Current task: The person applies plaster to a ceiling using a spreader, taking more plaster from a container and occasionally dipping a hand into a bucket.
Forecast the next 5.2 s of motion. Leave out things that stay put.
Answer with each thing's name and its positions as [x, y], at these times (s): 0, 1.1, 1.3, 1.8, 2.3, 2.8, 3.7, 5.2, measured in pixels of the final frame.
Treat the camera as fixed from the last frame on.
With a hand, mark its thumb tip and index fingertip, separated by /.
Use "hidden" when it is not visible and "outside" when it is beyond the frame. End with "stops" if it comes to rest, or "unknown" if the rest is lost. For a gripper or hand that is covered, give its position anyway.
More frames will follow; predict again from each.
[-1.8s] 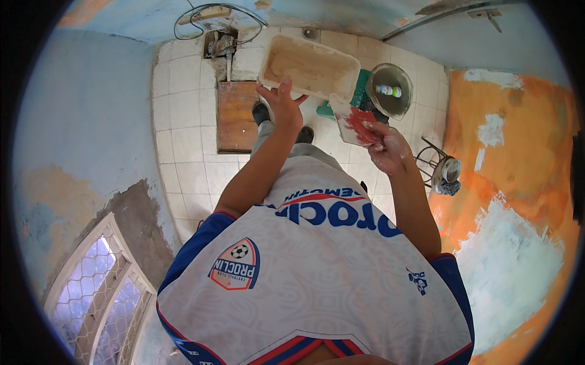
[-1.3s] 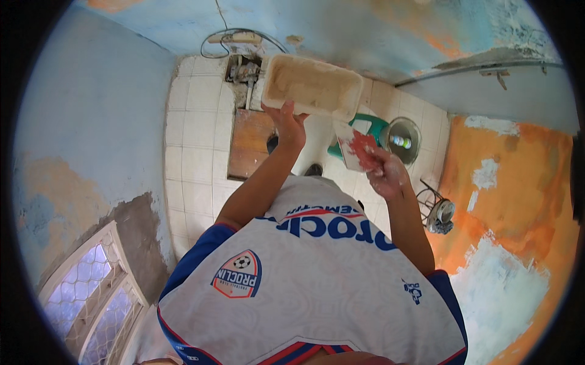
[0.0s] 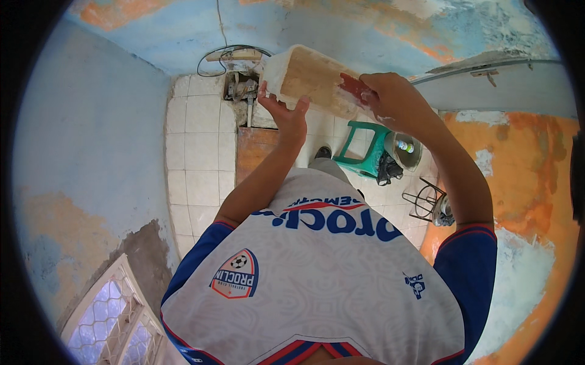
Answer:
white rectangular plastic tub: [315, 82] [327, 91] [326, 92] [331, 93] [337, 103] [333, 107] [333, 103] [321, 100]
red plaster spreader: [353, 91] [341, 105] [344, 93] [338, 97] [349, 101] [356, 120] [374, 100] [331, 108]
left hand: [307, 100]/[269, 83] [324, 113]/[286, 83] [324, 113]/[286, 85] [323, 115]/[287, 86] [327, 125]/[294, 88] [327, 124]/[290, 92] [321, 110]/[287, 89] [312, 122]/[277, 89]
right hand: [368, 93]/[370, 94] [351, 113]/[355, 110] [354, 103]/[358, 104] [344, 110]/[346, 106] [352, 112]/[355, 113] [364, 128]/[366, 126] [378, 107]/[383, 111] [337, 122]/[335, 116]

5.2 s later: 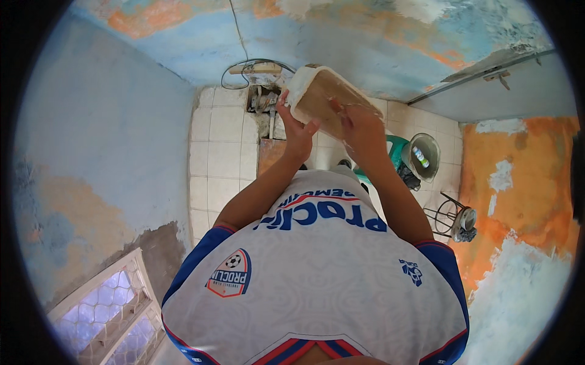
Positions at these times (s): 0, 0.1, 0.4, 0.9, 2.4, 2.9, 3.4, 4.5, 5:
white rectangular plastic tub: [327, 100] [329, 100] [319, 101] [328, 96] [340, 33] [293, 34] [262, 37] [183, 44] [187, 43]
red plaster spreader: [335, 107] [332, 112] [361, 104] [380, 91] [384, 8] [364, 0] outside outside outside
left hand: [319, 120]/[287, 91] [319, 120]/[288, 91] [311, 110]/[287, 93] [309, 98]/[292, 98] [322, 26]/[311, 34] [272, 30]/[276, 36] [239, 34]/[251, 40] [159, 47]/[175, 48] [164, 44]/[179, 47]
right hand: [341, 119]/[341, 114] [339, 118]/[339, 114] [367, 110]/[365, 108] [388, 98]/[382, 93] [390, 12]/[386, 8] [366, 3]/outside outside outside outside

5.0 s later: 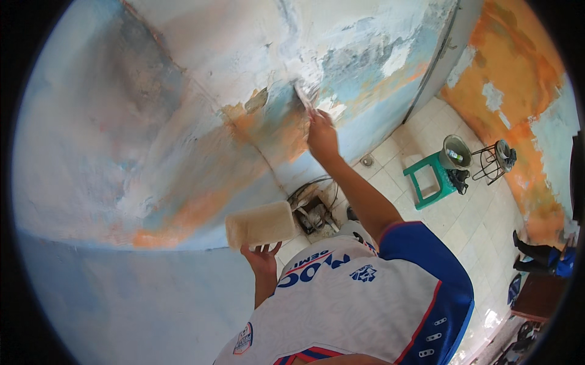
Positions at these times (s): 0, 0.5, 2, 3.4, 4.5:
white rectangular plastic tub: [261, 225] [290, 186] [369, 129] [371, 127] [335, 174]
red plaster spreader: [304, 99] [348, 137] [408, 88] [405, 117] [382, 89]
left hand: [243, 241]/[249, 232] [263, 196]/[276, 184] [350, 128]/[341, 131] [364, 114]/[330, 119] [316, 178]/[318, 181]
right hand: [314, 120]/[313, 110] [359, 126]/[349, 121] [411, 77]/[404, 75] [399, 109]/[399, 110] [393, 87]/[390, 84]

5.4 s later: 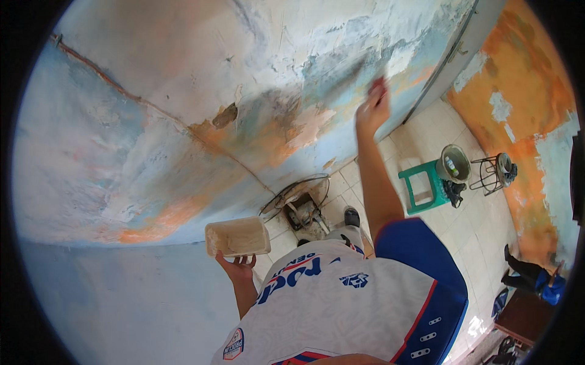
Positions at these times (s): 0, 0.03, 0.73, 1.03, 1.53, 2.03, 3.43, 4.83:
white rectangular plastic tub: [238, 237] [237, 237] [222, 242] [222, 241] [223, 238] [235, 229] [245, 230] [243, 218]
red plaster spreader: [378, 87] [391, 78] [334, 71] [345, 84] [356, 82] [360, 93] [331, 80] [259, 200]
left hand: [218, 252]/[229, 246] [217, 251]/[228, 246] [203, 255]/[214, 248] [202, 254]/[213, 248] [205, 251]/[215, 244] [216, 244]/[226, 237] [224, 245]/[236, 238] [214, 222]/[221, 214]
right hand: [377, 90]/[378, 80] [378, 84]/[380, 75] [330, 85]/[330, 84] [338, 92]/[336, 82] [348, 86]/[349, 76] [362, 97]/[361, 88] [339, 105]/[333, 95] [256, 186]/[255, 184]

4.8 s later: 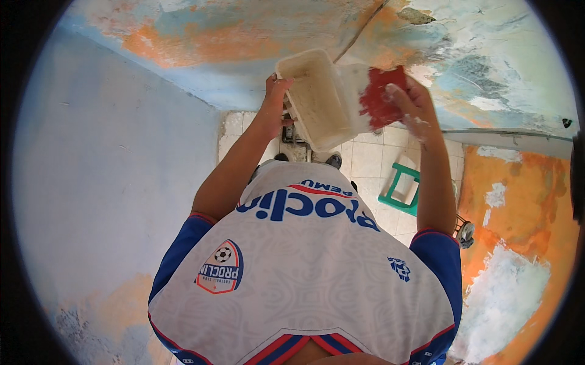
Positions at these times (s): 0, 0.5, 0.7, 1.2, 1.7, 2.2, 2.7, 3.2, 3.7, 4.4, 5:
white rectangular plastic tub: [316, 99] [317, 93] [314, 95] [307, 91] [321, 92] [326, 95] [316, 87] [310, 102] [324, 112] [398, 109] [412, 110]
red plaster spreader: [375, 97] [373, 71] [349, 86] [359, 111] [410, 68] [381, 61] [362, 103] [349, 123] [363, 133] [441, 131] [479, 113]
left hand: [289, 80]/[285, 79] [289, 72]/[286, 76] [293, 62]/[310, 72] [294, 48]/[320, 63] [305, 53]/[319, 68] [327, 66]/[299, 49] [313, 69]/[286, 47] [310, 70]/[289, 67] [318, 84]/[310, 90] [390, 88]/[389, 97] [405, 91]/[401, 99]
right hand: [390, 85]/[381, 81] [395, 80]/[391, 72] [376, 102]/[367, 92] [390, 127]/[377, 118] [424, 75]/[420, 60] [382, 48]/[370, 28] [356, 87]/[340, 73] [341, 108]/[329, 100] [364, 117]/[352, 106] [457, 128]/[452, 119] [485, 121]/[486, 115]

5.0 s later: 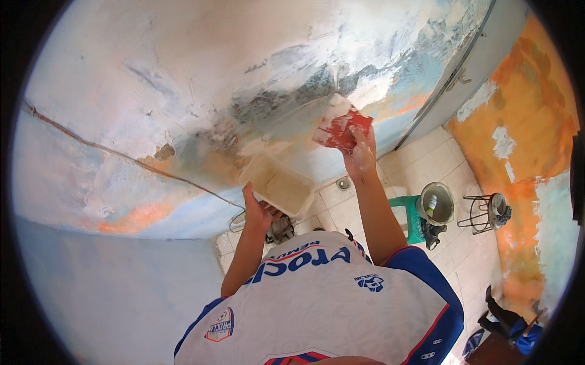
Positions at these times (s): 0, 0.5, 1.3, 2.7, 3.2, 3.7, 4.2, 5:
white rectangular plastic tub: [279, 185] [253, 205] [239, 221] [191, 254] [197, 245] [209, 236] [208, 242] [190, 249]
red plaster spreader: [342, 125] [344, 90] [298, 132] [277, 105] [366, 103] [356, 106] [336, 83] [341, 66]
left hand: [248, 182]/[269, 181] [225, 207]/[240, 208] [214, 227]/[229, 219] [170, 262]/[184, 254] [175, 254]/[189, 245] [184, 247]/[199, 239] [187, 252]/[199, 245] [169, 261]/[183, 253]
right hand: [354, 126]/[356, 116] [334, 104]/[337, 99] [301, 141]/[300, 137] [272, 121]/[270, 119] [363, 112]/[365, 114] [346, 114]/[347, 113] [339, 101]/[339, 99] [335, 83]/[337, 78]

